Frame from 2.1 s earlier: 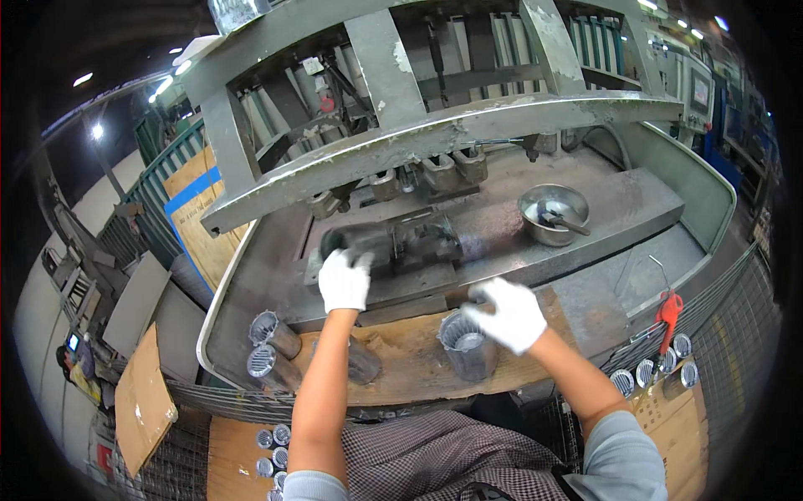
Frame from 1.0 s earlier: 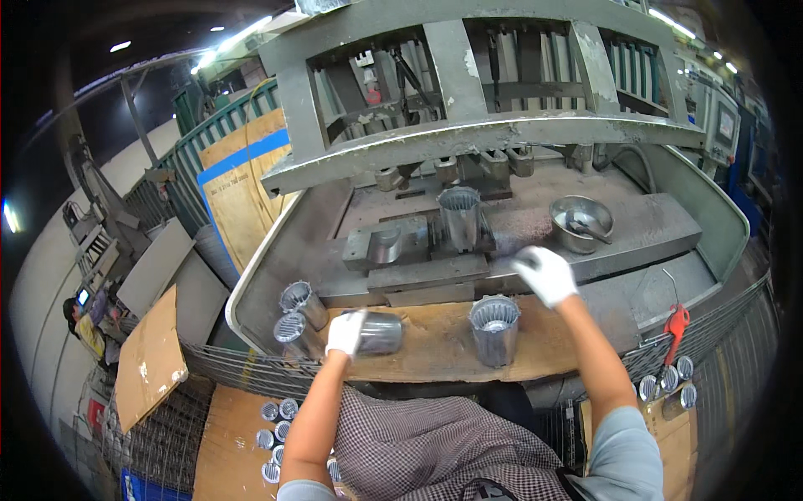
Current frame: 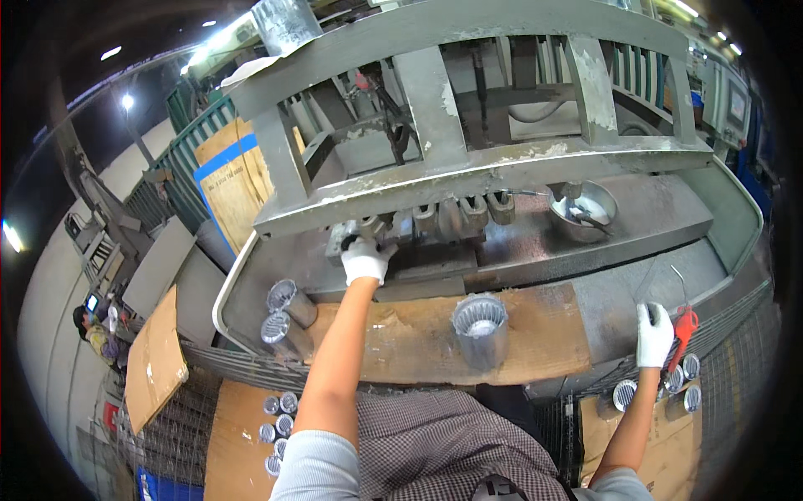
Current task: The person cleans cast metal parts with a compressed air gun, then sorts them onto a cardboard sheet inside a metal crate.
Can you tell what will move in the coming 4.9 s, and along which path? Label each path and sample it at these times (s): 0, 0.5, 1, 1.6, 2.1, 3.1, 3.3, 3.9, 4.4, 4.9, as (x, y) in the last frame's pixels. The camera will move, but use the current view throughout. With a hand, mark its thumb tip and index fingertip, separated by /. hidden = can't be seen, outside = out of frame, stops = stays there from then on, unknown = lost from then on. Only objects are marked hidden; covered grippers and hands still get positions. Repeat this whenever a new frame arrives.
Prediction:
finned cast metal cylinder: (481, 331) (481, 331) (517, 325) (496, 333) (497, 334) (438, 327) (448, 330) (437, 338) (447, 331) (449, 337)
red compressed air gun: (685, 328) (691, 318) (585, 374) (542, 373) (533, 380) (697, 318) stops
small dark-handled brush: (590, 219) (590, 219) (590, 219) (590, 219) (590, 219) (590, 219) (590, 219) (590, 219) (595, 218) (457, 196)
left hand: (398, 246)/(376, 245) (421, 273)/(385, 250) (523, 345)/(537, 296) (504, 353)/(503, 318) (504, 353)/(500, 323) (426, 348)/(408, 307) (447, 314)/(432, 272) (452, 309)/(446, 301) (471, 314)/(462, 307) (477, 316)/(463, 287)
right hand: (642, 308)/(647, 308) (684, 320)/(708, 308) (566, 386)/(583, 361) (526, 388)/(546, 376) (518, 393)/(542, 380) (682, 324)/(708, 315) (632, 325)/(642, 328) (622, 314)/(626, 328) (598, 230)/(623, 209) (482, 213)/(486, 200)

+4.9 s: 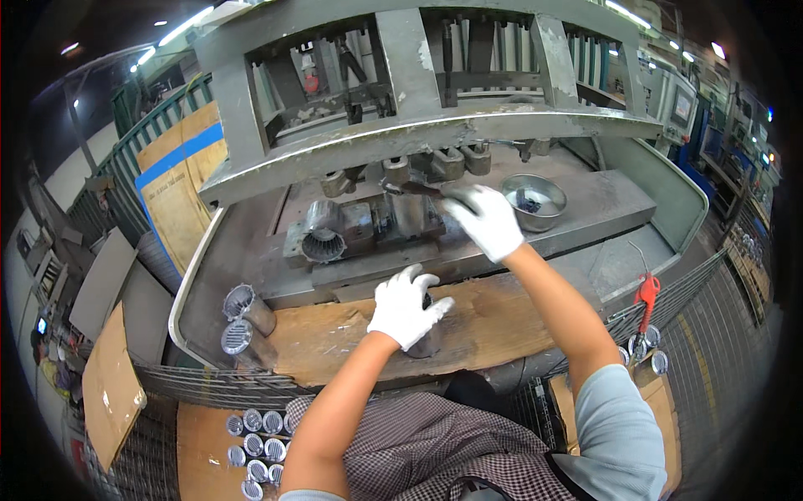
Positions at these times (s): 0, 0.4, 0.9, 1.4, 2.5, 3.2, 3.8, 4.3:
finned cast metal cylinder: (422, 328) (420, 326) (421, 319) (469, 367) (647, 357) (641, 378) stops
small dark-handled brush: (427, 190) (521, 159) (539, 209) stops
left hand: (448, 304)/(429, 279) (441, 300)/(421, 282) (424, 355)/(401, 335) (442, 395)/(450, 370) (440, 382)/(430, 320) (424, 360)/(425, 321) (373, 303)/(357, 292) (278, 309)/(267, 308)
right hand: (450, 206)/(451, 195) (518, 161)/(521, 159) (562, 215)/(579, 199) (525, 331)/(486, 332) (667, 366)/(659, 331) (624, 384)/(651, 366) (611, 299)/(618, 279) (601, 288)/(603, 282)

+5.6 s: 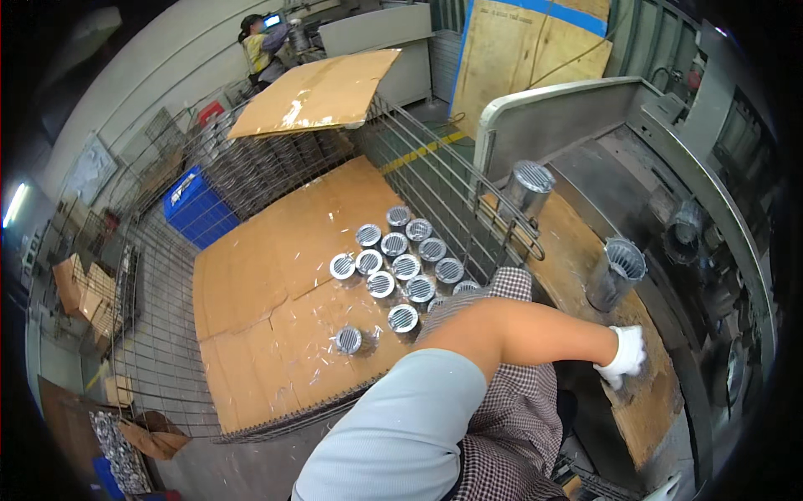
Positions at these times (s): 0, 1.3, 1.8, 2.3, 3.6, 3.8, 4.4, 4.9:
left hand: (618, 387)/(630, 373) (653, 376)/(662, 363) (650, 368)/(658, 347) (646, 368)/(652, 352) (609, 361)/(613, 345) (619, 364)/(624, 344) (623, 364)/(625, 346) (604, 353)/(607, 331)

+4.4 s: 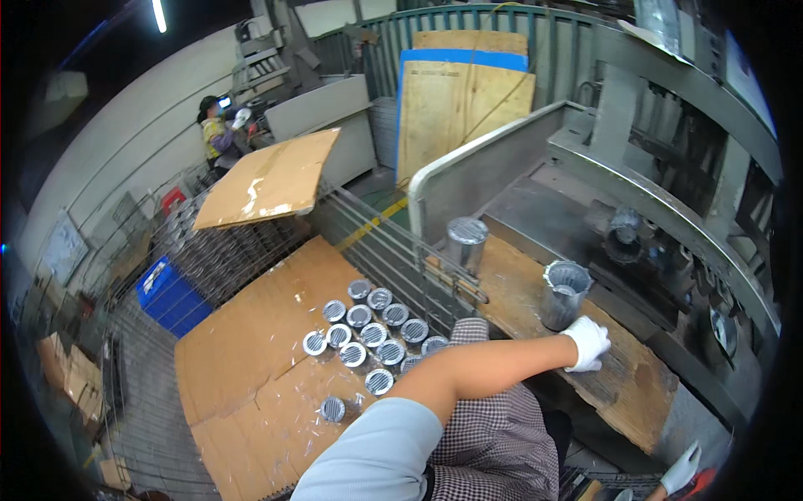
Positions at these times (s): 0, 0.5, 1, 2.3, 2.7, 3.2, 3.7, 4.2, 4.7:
finned cast metal cylinder: hidden (685, 277) (685, 277) (685, 277) (685, 277) (685, 268) (647, 344) (624, 361) (624, 361)
finned cast metal cylinder: (625, 238) (625, 238) (625, 238) (625, 238) (625, 238) (625, 238) (615, 228) (638, 229) (652, 244)
left hand: (596, 368)/(593, 351) (573, 364)/(571, 344) (568, 352)/(581, 336) (557, 355)/(560, 341) (574, 368)/(576, 352) (575, 370)/(574, 355) (632, 258)/(609, 240) (635, 242)/(626, 233) (631, 257)/(606, 250)
right hand: (696, 444)/(700, 446) (687, 442)/(686, 448) (686, 431)/(677, 443) (685, 428)/(676, 439) (688, 440)/(685, 446) (683, 268)/(692, 263) (650, 316)/(653, 320) (647, 320)/(656, 320) (634, 276)/(644, 283)

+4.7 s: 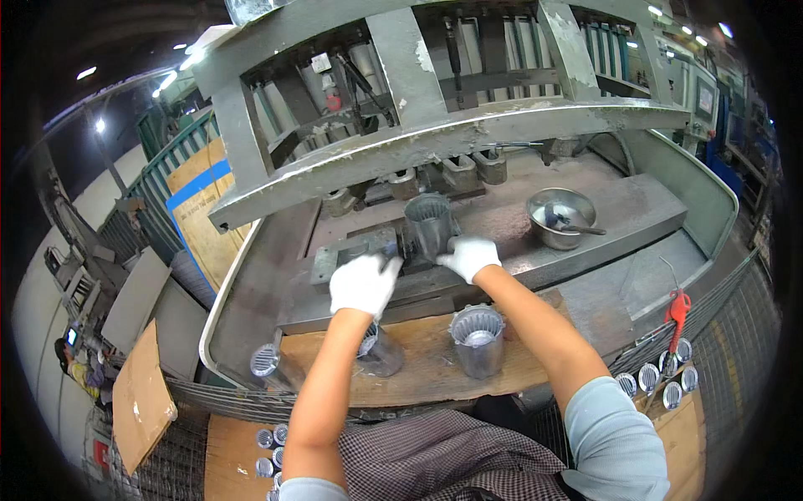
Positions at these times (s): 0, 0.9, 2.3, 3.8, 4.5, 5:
finned cast metal cylinder: (478, 341) (478, 341) (500, 344) (471, 356) (427, 340) (433, 341)
finned cast metal cylinder: (430, 225) (436, 242) stops
finned cast metal cylinder: (378, 351) (336, 256) (352, 269) stops
red compressed air gun: (679, 309) (679, 309) (539, 375) (506, 392) (673, 282) (661, 318)
left hand: (405, 265)/(383, 275) (361, 256)/(355, 253) (507, 362)/(506, 318) (478, 369)/(466, 346) (425, 363)/(399, 312) (415, 325)/(398, 309)
right hand: (439, 261)/(456, 254) (567, 313)/(571, 307) (522, 391)/(531, 367) (501, 410)/(516, 394) (660, 291)/(679, 280) (620, 315)/(624, 320)

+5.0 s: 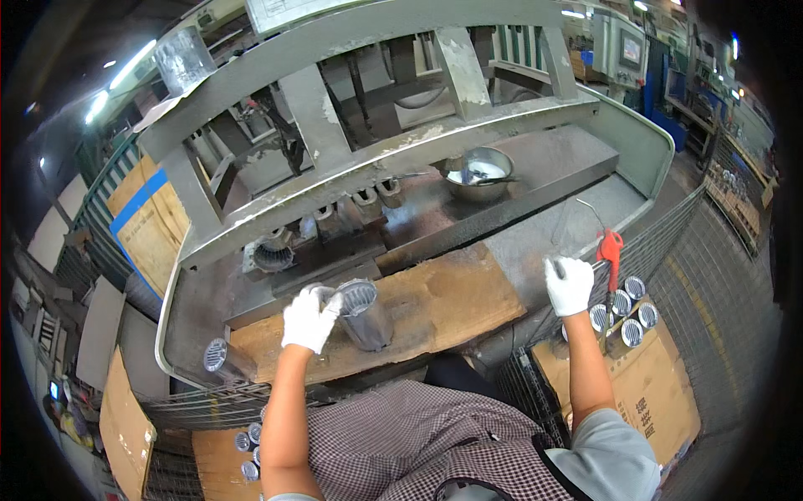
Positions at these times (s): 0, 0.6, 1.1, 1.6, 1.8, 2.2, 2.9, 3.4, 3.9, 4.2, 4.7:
finned cast metal cylinder: (364, 314) (363, 323) (367, 327) (369, 325) (364, 325) (376, 323) (415, 344) (565, 345) (595, 356) (593, 351) hidden
small dark-handled brush: (487, 180) (487, 180) (436, 195) (437, 176) (468, 182) (474, 194) (474, 201) stops
left hand: (342, 301)/(326, 289) (377, 301)/(364, 282) (384, 304)/(370, 286) (358, 314)/(335, 293) (374, 341)/(355, 316) (385, 351)/(363, 340) (412, 378)/(405, 349) (394, 347)/(378, 310) (397, 349)/(392, 321) (395, 353)/(388, 328) (245, 320)/(218, 315)
right hand: (546, 263)/(552, 268) (515, 201)/(530, 181) (449, 207)/(452, 194) (433, 180)/(440, 176) (466, 177)/(472, 171) (485, 186)/(493, 180) (466, 316)/(417, 319) (593, 346)/(580, 316) (579, 362)/(602, 341) (596, 334)/(610, 322) (546, 259)/(549, 247)

